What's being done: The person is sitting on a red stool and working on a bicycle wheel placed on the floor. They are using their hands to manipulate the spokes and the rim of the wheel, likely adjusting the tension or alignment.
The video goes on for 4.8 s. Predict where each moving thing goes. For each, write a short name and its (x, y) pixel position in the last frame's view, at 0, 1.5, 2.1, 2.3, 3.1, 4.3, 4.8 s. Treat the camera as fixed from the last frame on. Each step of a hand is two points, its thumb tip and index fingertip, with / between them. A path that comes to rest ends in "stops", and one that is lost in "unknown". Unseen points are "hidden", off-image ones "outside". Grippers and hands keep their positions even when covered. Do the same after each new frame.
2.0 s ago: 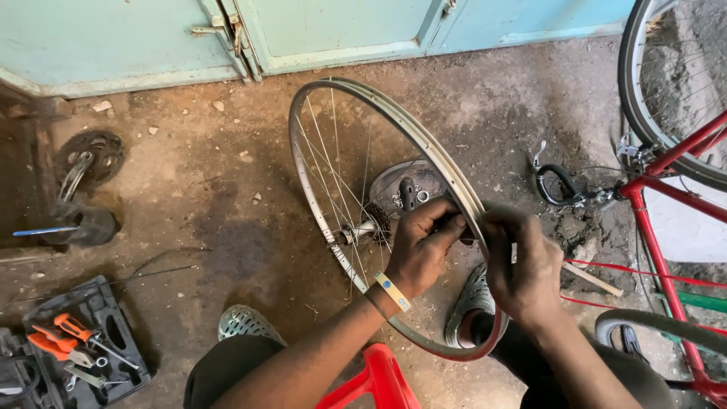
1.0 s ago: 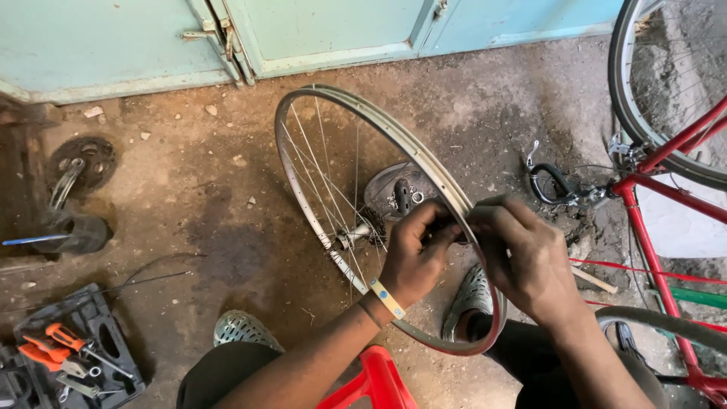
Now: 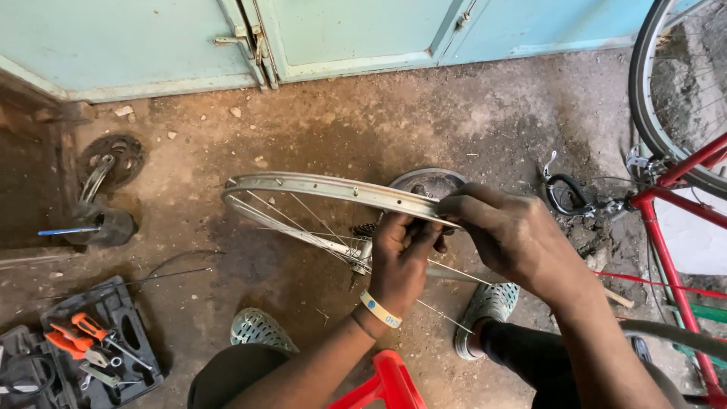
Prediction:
silver spoked bicycle wheel without tire: (361, 244) (381, 237) (382, 236) (382, 235) (381, 234) (384, 225) (381, 224)
left hand: (439, 221)/(439, 223) (463, 231)/(459, 226) (455, 228)/(460, 235) (462, 233)/(462, 224) (449, 219)/(455, 220) (445, 212)/(455, 195) (441, 205)/(460, 203)
right hand: (456, 220)/(439, 209) (483, 226)/(460, 218) (475, 229)/(457, 221) (471, 230)/(463, 219) (467, 215)/(461, 200) (476, 213)/(458, 196) (469, 210)/(455, 193)

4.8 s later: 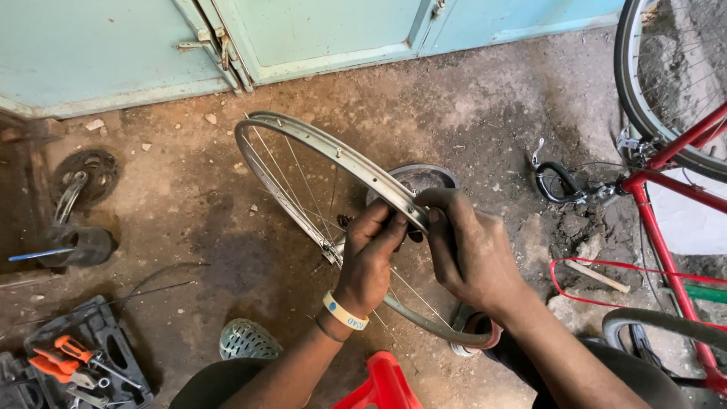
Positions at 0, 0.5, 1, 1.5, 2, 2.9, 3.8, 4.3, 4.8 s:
left hand: (407, 212)/(427, 209) (402, 210)/(417, 208) (397, 216)/(413, 220) (397, 215)/(411, 216) (401, 212)/(413, 218) (403, 212)/(417, 214) stops

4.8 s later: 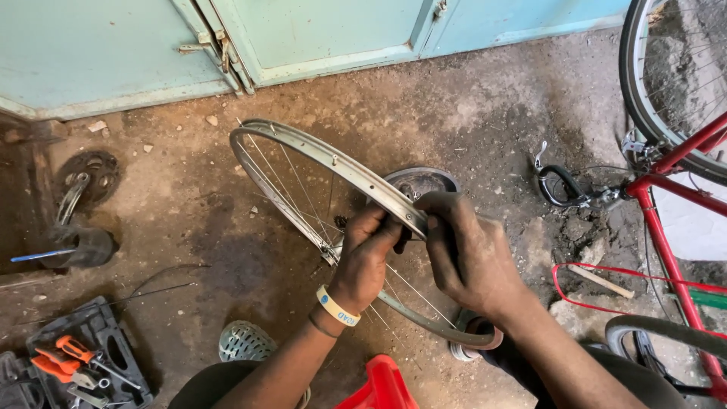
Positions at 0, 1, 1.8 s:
silver spoked bicycle wheel without tire: (342, 239) (348, 221) (366, 196)
left hand: (402, 216)/(417, 222) (345, 191)/(352, 188) (386, 205)/(377, 190)
right hand: (435, 224)/(421, 204) (444, 205)/(447, 199) (397, 218)/(402, 226)

